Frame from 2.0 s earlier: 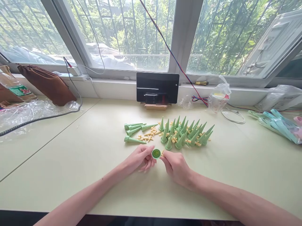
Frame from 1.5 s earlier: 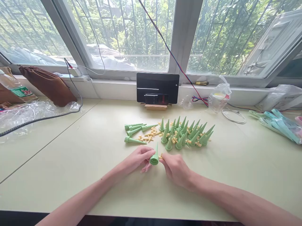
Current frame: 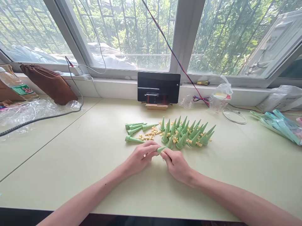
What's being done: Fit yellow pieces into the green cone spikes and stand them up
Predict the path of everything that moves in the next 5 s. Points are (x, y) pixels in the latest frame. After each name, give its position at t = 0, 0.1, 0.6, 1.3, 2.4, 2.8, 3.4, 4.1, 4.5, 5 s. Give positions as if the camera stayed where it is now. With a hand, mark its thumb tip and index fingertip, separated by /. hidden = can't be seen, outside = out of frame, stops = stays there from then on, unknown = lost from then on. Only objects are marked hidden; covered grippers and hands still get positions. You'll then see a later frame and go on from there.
green cone spike: (160, 150) (159, 150) (158, 149) (157, 152) (155, 151) (152, 152) stops
left hand: (156, 151)/(162, 153) (157, 150)/(161, 153) (158, 150)/(159, 155) (159, 152)/(156, 161) (156, 150)/(156, 142) (154, 151)/(156, 146) (144, 138)/(145, 138) (141, 137)/(141, 140) stops
right hand: (163, 153)/(166, 162) (163, 153)/(167, 161) (163, 151)/(166, 161) (163, 156)/(168, 166) (161, 156)/(159, 158) (162, 156)/(160, 160) (163, 153)/(164, 159) (163, 153)/(166, 161) stops

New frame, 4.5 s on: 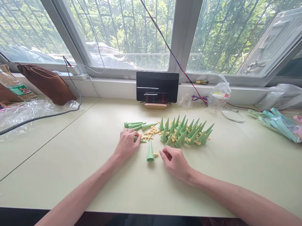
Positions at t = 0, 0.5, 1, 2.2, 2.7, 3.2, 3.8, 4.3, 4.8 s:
green cone spike: (151, 153) (151, 153) (151, 153) (149, 156) (150, 155) (151, 152) (151, 148) (150, 145) (153, 146)
yellow valve socket: (156, 154) (156, 154) (156, 154) (155, 153) (156, 154) (155, 153) (155, 150) (154, 148) (157, 149)
yellow valve pin: hidden hidden hidden (160, 154) (160, 154) (162, 148) stops
left hand: (140, 136)/(140, 139) (140, 137)/(140, 140) (141, 137)/(140, 141) (158, 154)/(161, 155) (159, 154)/(159, 154) (158, 154)/(155, 153) (156, 151)/(156, 147) (155, 150)/(155, 144) (157, 153)/(157, 145)
right hand: (161, 152)/(165, 160) (161, 152)/(165, 159) (161, 152)/(166, 159) (162, 151)/(159, 155) (162, 153)/(160, 156) (165, 150)/(163, 152) stops

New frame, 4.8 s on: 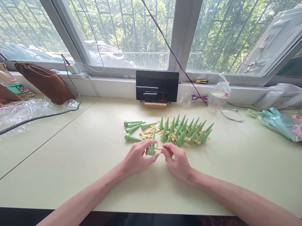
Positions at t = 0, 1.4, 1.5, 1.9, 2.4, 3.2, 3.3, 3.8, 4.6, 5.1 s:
left hand: (157, 153)/(157, 144) (161, 161)/(160, 147) (161, 160)/(160, 147) (160, 161)/(159, 148) (159, 158)/(160, 148) stops
right hand: (164, 149)/(161, 151) (163, 149)/(165, 158) (161, 151)/(163, 157) (161, 152)/(167, 160) (161, 151)/(162, 157) (161, 152)/(160, 152) (161, 151)/(160, 154) (161, 151)/(161, 155) (161, 151)/(161, 152) (162, 150)/(165, 159)

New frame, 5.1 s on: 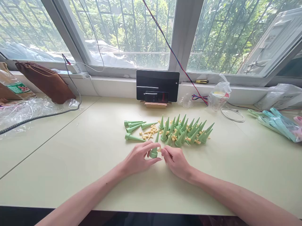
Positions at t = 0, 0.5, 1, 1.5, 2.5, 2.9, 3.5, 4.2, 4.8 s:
left hand: (159, 157)/(160, 148) (159, 156)/(161, 146) (156, 152)/(162, 148) (156, 151)/(161, 143) (158, 151)/(160, 151) stops
right hand: (162, 149)/(165, 159) (162, 151)/(161, 153) (162, 151)/(165, 160) (161, 151)/(159, 153) (161, 152)/(160, 154) (161, 152)/(163, 158) (163, 151)/(165, 160) stops

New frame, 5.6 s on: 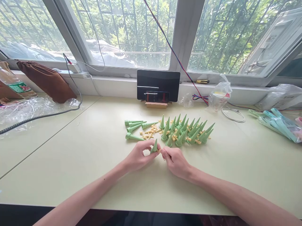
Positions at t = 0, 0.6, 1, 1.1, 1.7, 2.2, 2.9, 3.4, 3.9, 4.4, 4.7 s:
green cone spike: (155, 148) (155, 143) (157, 146) (156, 145) (164, 146) (171, 144) stops
yellow valve socket: (159, 151) (160, 147) (161, 148) (160, 147) (169, 149) (175, 149) stops
yellow valve pin: (161, 151) (161, 148) (163, 149) (163, 148) (172, 149) (178, 149) stops
green cone spike: (134, 137) (134, 137) (134, 137) (134, 137) (134, 137) (134, 137) (137, 140) (138, 141) (141, 134) (157, 141) (158, 142)
left hand: (159, 152)/(160, 152) (158, 148)/(159, 149) (158, 149)/(159, 150) (158, 149)/(158, 150) (156, 152)/(162, 149) (150, 140)/(152, 139) (141, 137)/(140, 141) (140, 137)/(139, 144) (146, 138)/(146, 141) (156, 149)/(156, 138) (158, 151)/(158, 134)
right hand: (162, 150)/(167, 160) (164, 149)/(172, 159) (158, 160)/(163, 166) (158, 160)/(162, 166) (160, 159)/(163, 166) (160, 158)/(159, 163) (164, 153)/(163, 158) (165, 153)/(165, 160) (161, 157)/(157, 159) (161, 156)/(156, 152) (161, 156)/(158, 156)

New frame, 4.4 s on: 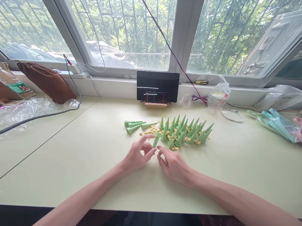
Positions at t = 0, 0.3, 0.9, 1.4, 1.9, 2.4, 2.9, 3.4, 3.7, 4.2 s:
green cone spike: (156, 141) (158, 142) (155, 143) (155, 143) (143, 135) (134, 134) (135, 136) (138, 138) (143, 141) (152, 145)
yellow valve socket: hidden hidden hidden hidden hidden hidden hidden (149, 152) (152, 160) (159, 150)
left hand: (155, 149)/(156, 138) (157, 151)/(158, 134) (157, 148)/(157, 131) (158, 149)/(158, 134) (148, 135)/(142, 128) (139, 131)/(133, 128) (141, 133)/(135, 130) (145, 135)/(140, 131) (148, 137)/(145, 134) (153, 140)/(153, 138)
right hand: (160, 156)/(156, 152) (160, 156)/(157, 156) (161, 158)/(155, 150) (161, 157)/(155, 150) (159, 158)/(153, 155) (159, 148)/(149, 140) (158, 147)/(149, 144) (155, 154)/(152, 157) (155, 158)/(155, 164) (159, 153)/(156, 154)

